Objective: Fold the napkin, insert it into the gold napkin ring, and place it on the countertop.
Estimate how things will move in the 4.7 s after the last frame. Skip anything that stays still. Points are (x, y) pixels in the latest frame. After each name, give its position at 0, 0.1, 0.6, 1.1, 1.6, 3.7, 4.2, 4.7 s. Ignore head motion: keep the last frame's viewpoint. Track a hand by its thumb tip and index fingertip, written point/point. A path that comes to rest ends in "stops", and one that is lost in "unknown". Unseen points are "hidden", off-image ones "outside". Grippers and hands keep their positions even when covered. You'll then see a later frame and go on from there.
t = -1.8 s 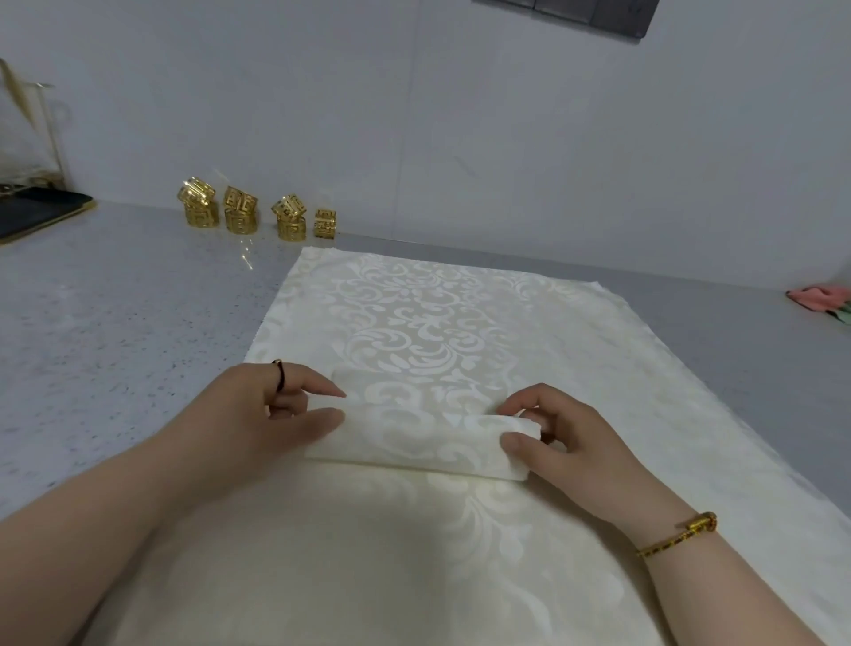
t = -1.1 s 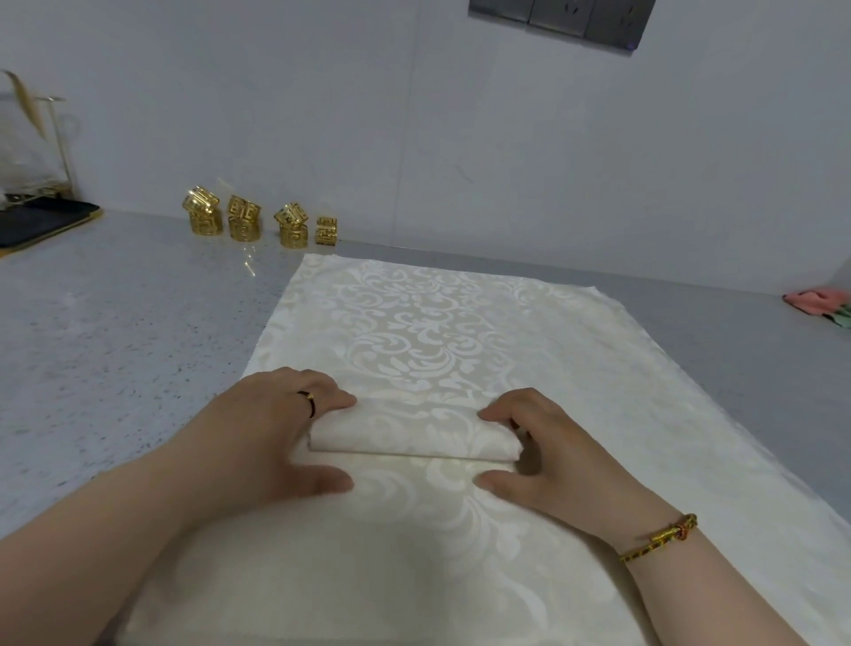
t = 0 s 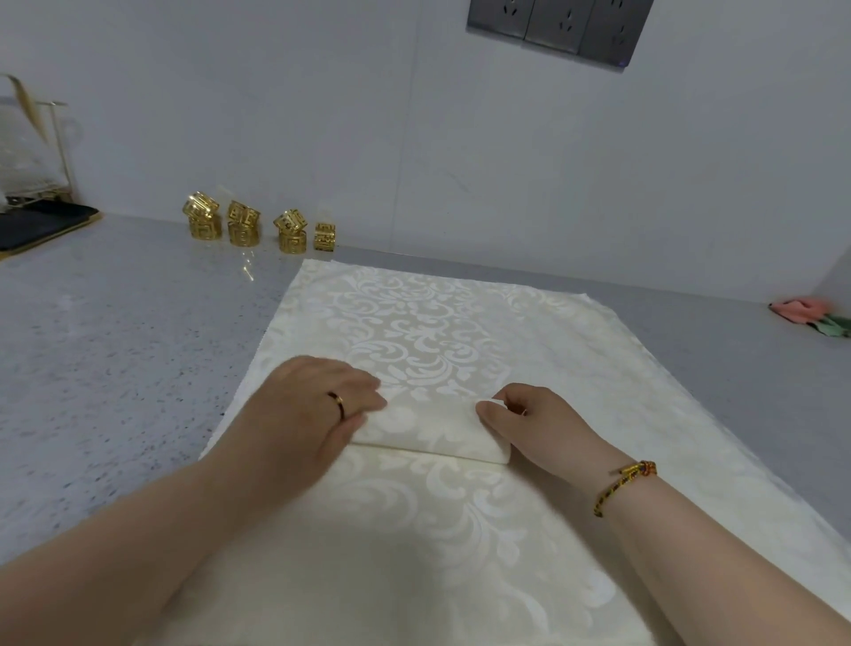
cream patterned napkin: (419, 428) (420, 426) (416, 433) (413, 427) (437, 420) hidden hidden (279, 372)
left hand: (361, 413)/(375, 405) (371, 439)/(384, 417) (372, 441)/(388, 429) (375, 441)/(394, 425) (472, 427)/(472, 355) unknown
right hand: (473, 398)/(489, 421) (472, 396)/(497, 419) (470, 464)/(475, 429) (465, 427)/(460, 402) (462, 425)/(478, 410) (331, 246)/(331, 257) (330, 236)/(333, 240) (335, 234)/(327, 242)

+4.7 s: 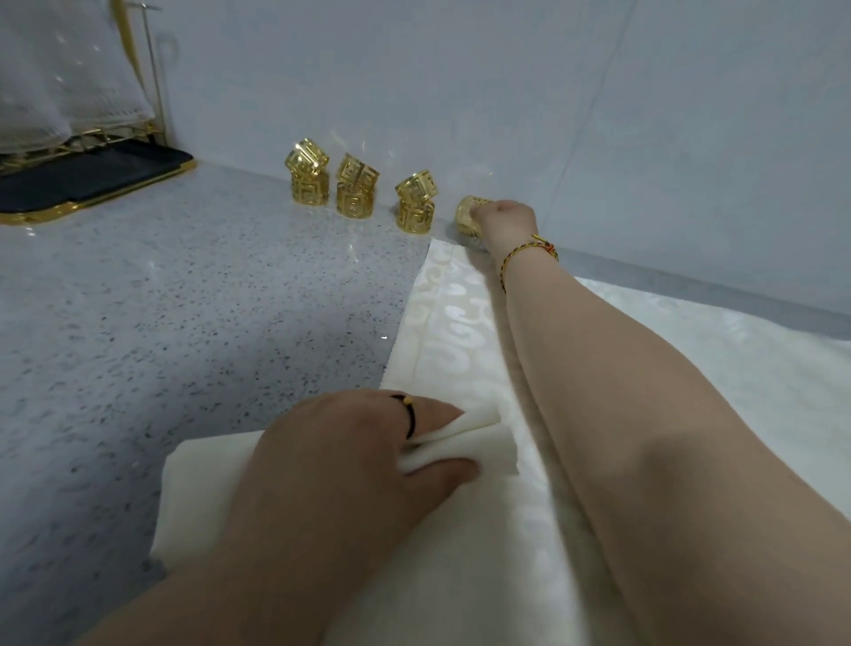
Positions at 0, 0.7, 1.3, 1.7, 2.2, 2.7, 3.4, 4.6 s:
cream patterned napkin: (410, 459) (418, 464) (435, 479) (523, 588) (482, 545) (496, 556) (500, 540) (547, 537)
gold napkin ring: (469, 216) (612, 508) (653, 524) (640, 534) (617, 547) (592, 561) (593, 554) (495, 521)
left hand: (482, 414)/(427, 393) (495, 443)/(483, 383) (521, 446)/(542, 447) (644, 599)/(690, 463) (522, 529)/(620, 457) (539, 539)/(633, 457) (539, 533)/(650, 481) (555, 588)/(551, 407)
right hand: (476, 213)/(465, 223) (600, 510)/(660, 578) (623, 518)/(692, 444) (589, 544)/(620, 464) (567, 567)/(607, 471) (551, 574)/(608, 471) (580, 517)/(613, 552) (586, 573)/(583, 439)

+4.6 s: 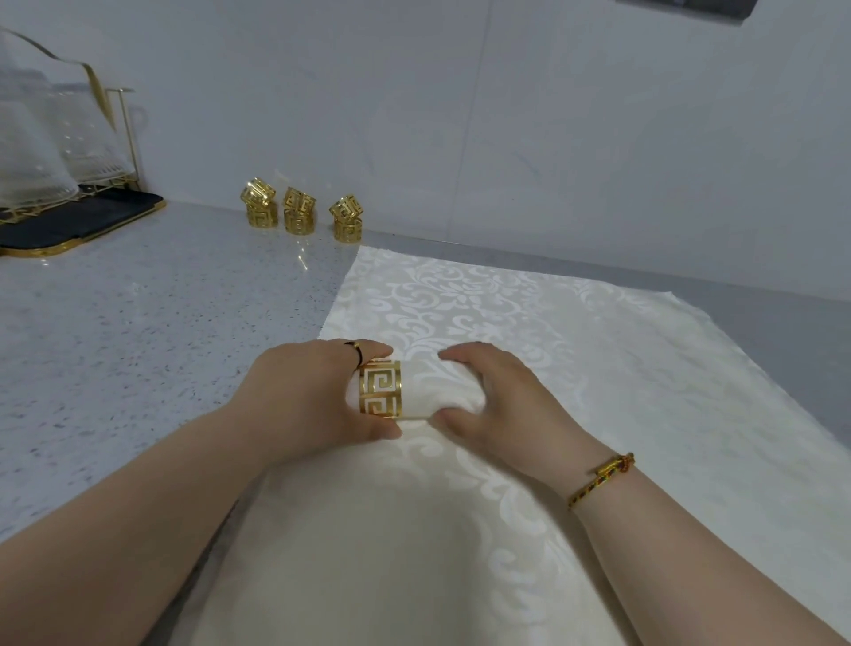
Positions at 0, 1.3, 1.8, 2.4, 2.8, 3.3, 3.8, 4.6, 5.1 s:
cream patterned napkin: (406, 389) (346, 370) (20, 302) outside outside outside stops
gold napkin ring: (380, 389) (366, 369) outside outside outside outside stops
left hand: (412, 415)/(410, 324) (295, 394)/(308, 343) outside outside outside outside (137, 397)/(158, 343) outside/(296, 617) (373, 562)/(355, 608)
right hand: (428, 405)/(429, 341) (357, 377)/(351, 345) (4, 302)/outside outside outside outside (149, 364)/(147, 323) outside (462, 609)/(438, 611)

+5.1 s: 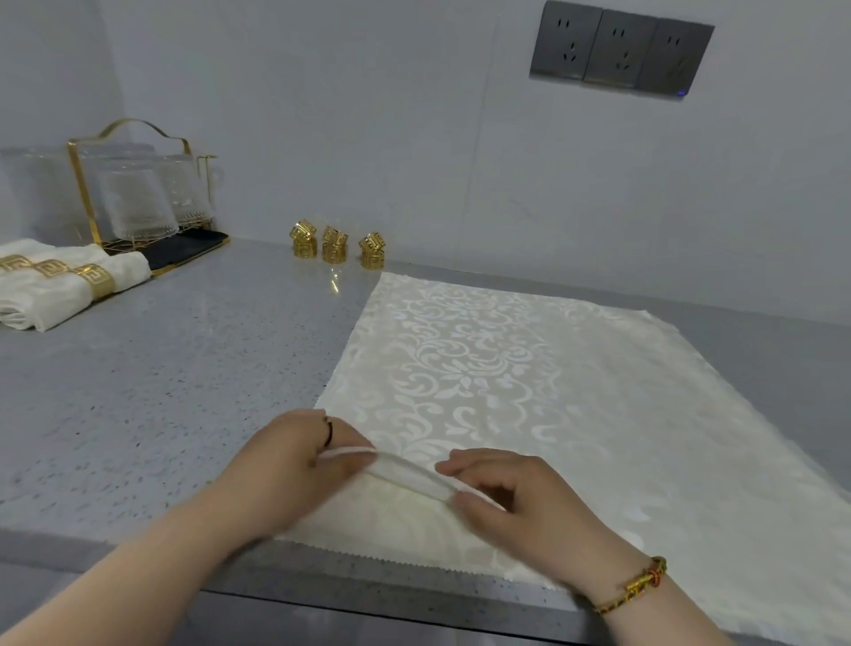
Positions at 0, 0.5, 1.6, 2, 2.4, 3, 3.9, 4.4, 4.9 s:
cream patterned napkin: (539, 393) (513, 413) (508, 384) (501, 386) (492, 384) (492, 384) (492, 384) (491, 377) (480, 367)
left hand: (391, 444)/(379, 475) (322, 445)/(288, 450) (325, 294)/(329, 274) (441, 384)/(469, 350) (442, 395)/(465, 362) (421, 384)/(415, 347) (399, 355)/(397, 328) (392, 357)/(405, 328) (408, 348)/(377, 281)
right hand: (447, 489)/(432, 494) (690, 514)/(730, 521) (678, 391)/(683, 409) (678, 388)/(677, 406) (659, 364)/(667, 346) (545, 386)/(557, 366) (524, 313)/(519, 301) (497, 302)/(493, 301) (506, 278)/(503, 280)

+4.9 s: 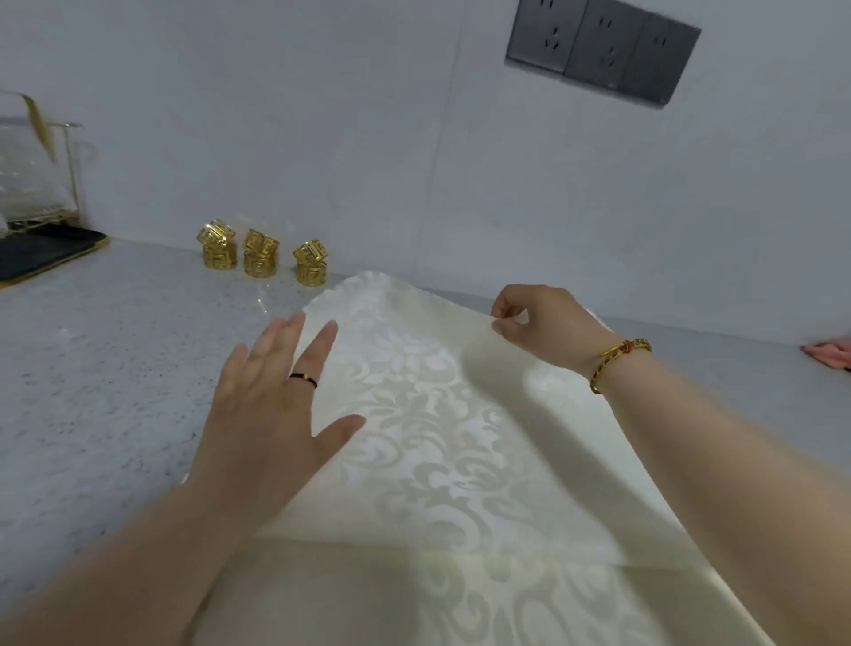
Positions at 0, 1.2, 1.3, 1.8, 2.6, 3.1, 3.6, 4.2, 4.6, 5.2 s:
cream patterned napkin: (465, 433) (518, 495) (512, 486) (519, 495) (519, 495) (519, 495) (518, 497) (523, 483) (526, 481) (496, 517)
left hand: (369, 417)/(323, 321) (409, 541)/(391, 494) (455, 471)/(432, 426) (439, 438)/(420, 393) (299, 423)/(267, 377) (275, 414)/(268, 386) (256, 402)/(279, 400) (276, 382)/(249, 358) (294, 361)/(295, 374) (76, 422)/(84, 439)
right hand: (495, 314)/(489, 315) (616, 505)/(568, 476) (620, 508)/(571, 481) (604, 512)/(576, 471) (585, 441)/(600, 418) (331, 524)/(325, 481) (346, 508)/(325, 501) (381, 476)/(354, 454) (377, 498)/(377, 422) (357, 519)/(331, 473)

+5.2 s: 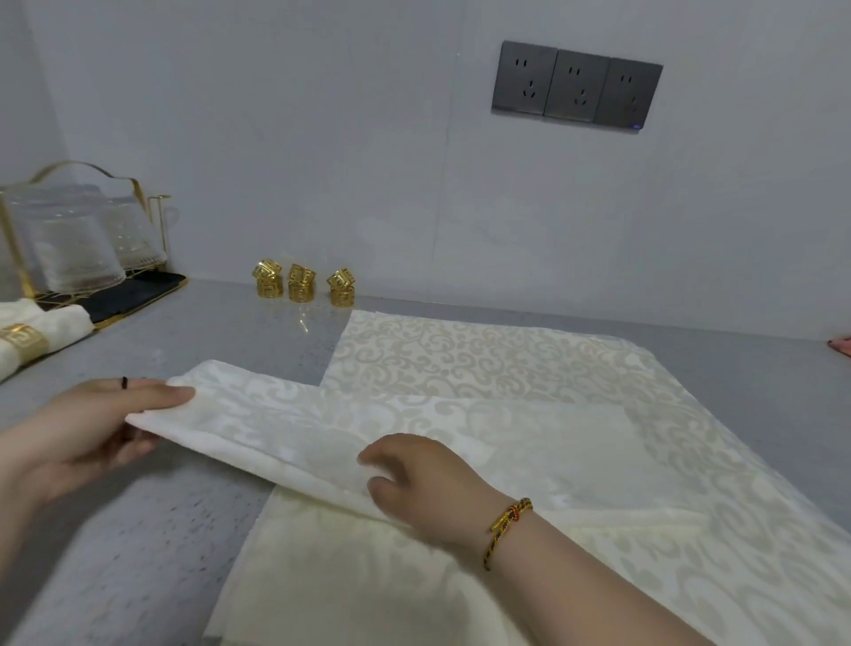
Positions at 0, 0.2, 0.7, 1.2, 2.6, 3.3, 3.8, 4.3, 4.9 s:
cream patterned napkin: (445, 440) (424, 442) (488, 434) (527, 461) (498, 440) (499, 446) (467, 468) (472, 455) (475, 449)
left hand: (188, 394)/(192, 404) (206, 363)/(210, 372) (501, 373)/(516, 397) (472, 436)/(490, 418) (383, 414)/(410, 405) (499, 520)/(491, 556) unknown
right hand: (368, 464)/(351, 436) (355, 461)/(333, 449) (509, 338)/(470, 376) (595, 421)/(616, 433) (615, 420)/(616, 431) (576, 454)/(582, 447) (514, 550)/(501, 496) (548, 498)/(517, 495) (547, 495)/(542, 501)

